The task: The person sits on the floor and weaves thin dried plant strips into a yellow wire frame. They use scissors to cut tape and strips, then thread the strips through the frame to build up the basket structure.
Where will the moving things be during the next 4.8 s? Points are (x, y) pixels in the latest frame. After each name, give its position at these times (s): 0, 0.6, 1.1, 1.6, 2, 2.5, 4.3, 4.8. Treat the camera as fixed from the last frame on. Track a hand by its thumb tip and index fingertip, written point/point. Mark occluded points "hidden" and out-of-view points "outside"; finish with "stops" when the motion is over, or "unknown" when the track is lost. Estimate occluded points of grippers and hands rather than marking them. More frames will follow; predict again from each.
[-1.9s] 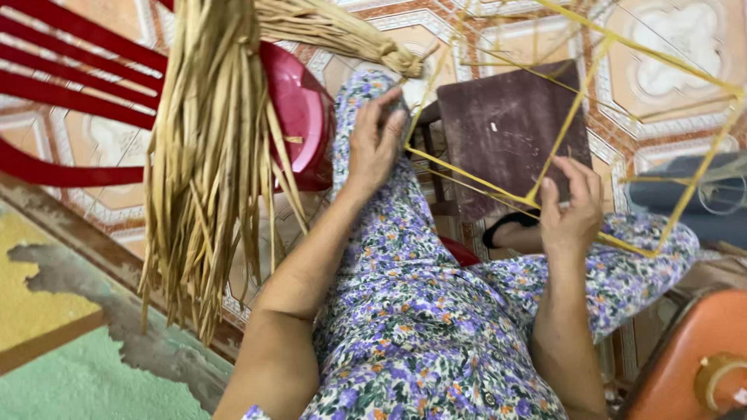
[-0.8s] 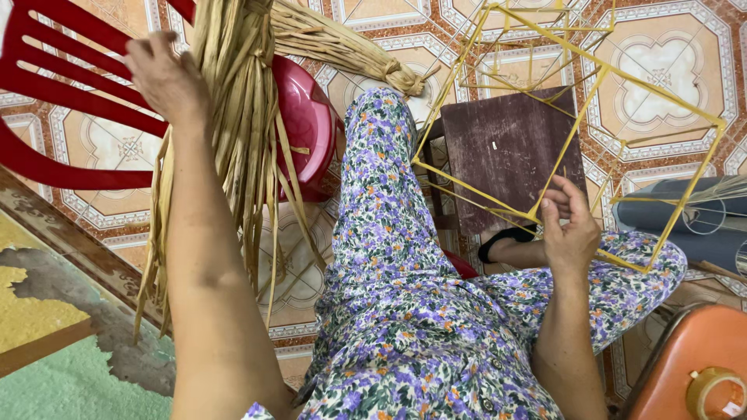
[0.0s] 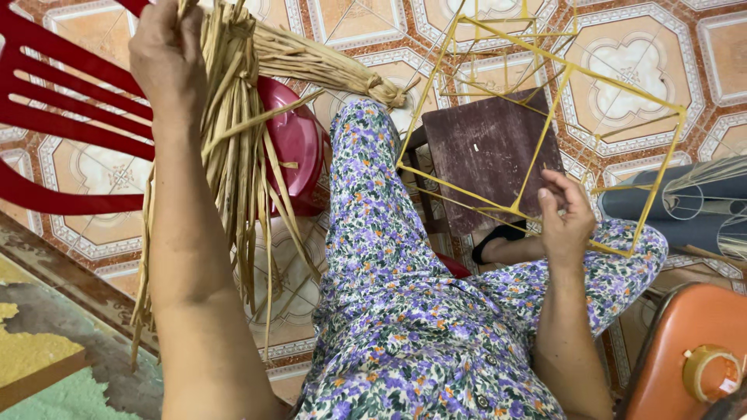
flat dried plant strip: (196, 105) (520, 175) (603, 196) (593, 191) (567, 196) (564, 204) (524, 177) (522, 192)
left hand: (187, 9)/(196, 7) (511, 190)/(515, 171) (548, 220)/(555, 209) (556, 197)/(554, 185) (529, 201)/(520, 194) (513, 205)/(509, 201) outside unknown
right hand: (543, 190)/(548, 173) (636, 197)/(628, 190) (567, 196)/(582, 187) (549, 202)/(552, 200) (525, 201)/(533, 206) (524, 203)/(527, 198) outside unknown

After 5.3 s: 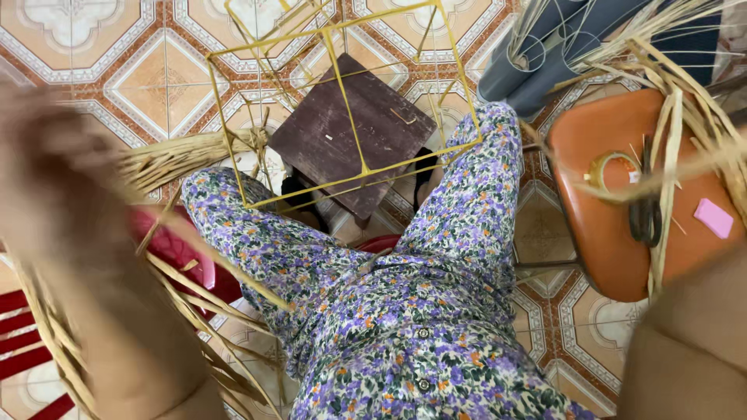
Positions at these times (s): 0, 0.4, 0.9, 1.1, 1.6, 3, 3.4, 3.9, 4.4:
yellow wire basket frame: (347, 103) (347, 103) (347, 103) (347, 103) (347, 103) (329, 82) (331, 90) stops
flat dried plant strip: (210, 251) (417, 164) (439, 69) (630, 82) (671, 161) (683, 175) stops
grey pipe holder with thin sticks: (543, 56) (543, 56) (543, 56) (543, 56) (543, 56) (565, 19) (518, 13) (464, 27) (462, 28)
left hand: (96, 114)/(124, 107) (413, 72)/(416, 68) outside (399, 44)/(402, 13) (365, 112)/(370, 102) (395, 174)/(387, 175) (396, 172)/(389, 170) stops
right hand: (682, 40)/(675, 40) (427, 46)/(409, 29) (634, 165)/(603, 146) (723, 181)/(709, 167) (729, 211)/(733, 214) outside/(640, 1) outside (482, 16)/(488, 22) (478, 24)/(482, 28)

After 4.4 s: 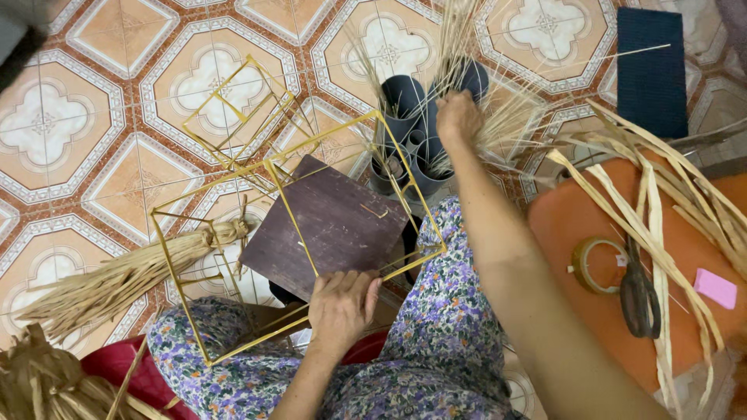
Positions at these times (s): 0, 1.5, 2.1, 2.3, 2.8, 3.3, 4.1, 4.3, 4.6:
bunch of thin pale sticks: hidden (480, 38) (464, 35) (456, 41) (413, 74) (303, 45) (379, 58) (424, 32) (452, 45)
left hand: (378, 280)/(372, 278) (352, 268)/(358, 260) (395, 164)/(395, 140) (441, 130)/(419, 67) (429, 81)/(434, 77) (299, 50)/(323, 40) (411, 58)/(421, 39) (452, 49)/(459, 19) (462, 77)/(443, 17)
right hand: (439, 105)/(443, 108) (489, 22)/(487, 21) (490, 7)/(482, 9) (476, 26)/(464, 22) (454, 83)/(449, 52) (441, 96)/(437, 90) (477, 86)/(469, 76) (469, 89)/(467, 73) (469, 81)/(468, 69)

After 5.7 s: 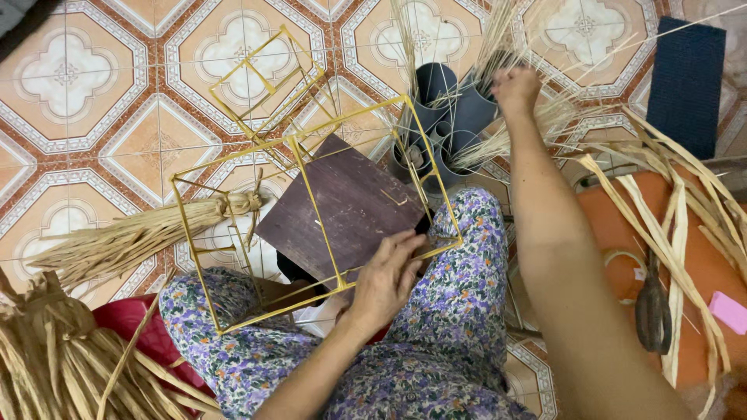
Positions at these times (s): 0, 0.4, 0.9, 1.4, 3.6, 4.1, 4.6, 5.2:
bunch of thin pale sticks: hidden hidden hidden hidden hidden (491, 23) (460, 24) (443, 22)
left hand: (419, 260)/(420, 232) (415, 254)/(419, 235) (417, 251)/(423, 239) (416, 250)/(422, 240) (442, 170)/(446, 156) (474, 84)/(470, 68) (472, 47)/(466, 46) (460, 26)/(459, 26)
right hand: (514, 62)/(512, 56) (504, 49)/(502, 57) (497, 63)/(493, 63) (499, 62)/(497, 65) unknown

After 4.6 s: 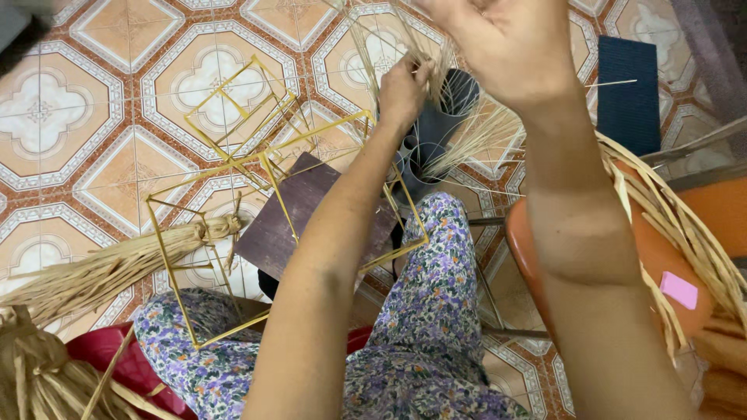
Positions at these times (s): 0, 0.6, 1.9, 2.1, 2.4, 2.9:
bunch of thin pale sticks: (414, 41) (402, 40) (263, 40) (257, 48) (243, 53) (268, 65)
left hand: (430, 63)/(425, 62) (418, 44)/(417, 44) (269, 39)/(283, 28) (253, 43)/(270, 37) (247, 52)/(260, 40) (249, 50)/(260, 51)
right hand: (457, 9)/(448, 8) (448, 69)/(444, 64) (440, 60)/(428, 48) (388, 92)/(377, 70) (350, 96)/(345, 61) (317, 88)/(312, 88)

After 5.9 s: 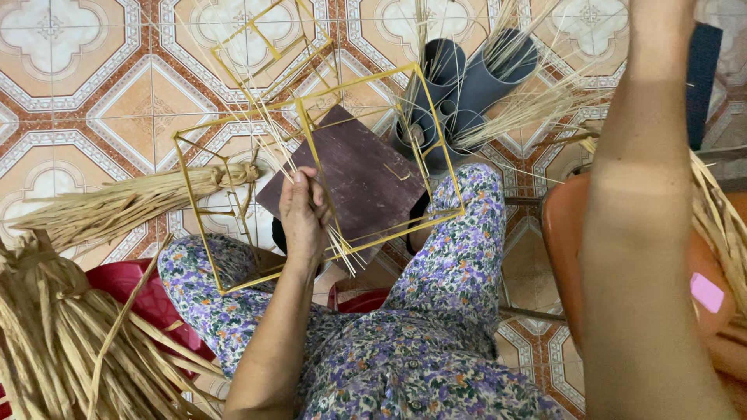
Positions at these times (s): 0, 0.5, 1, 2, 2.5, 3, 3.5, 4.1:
bunch of thin pale sticks: (292, 169) (311, 165) (318, 165) (349, 175) (337, 173) (365, 177) (375, 176) (393, 172)
left hand: (294, 174)/(314, 174) (320, 182)/(341, 185) (327, 186)/(345, 187) (358, 193)/(377, 194) (348, 188)/(371, 188) (372, 197)/(391, 199) (375, 193)/(399, 195) (385, 215)/(403, 227)
right hand: outside (551, 29)/(549, 35) (533, 38)/(531, 34) (552, 42)/(548, 21) (523, 74)/(526, 54) (552, 12)/(537, 15) (576, 73)/(594, 48) (389, 162)/(378, 165)

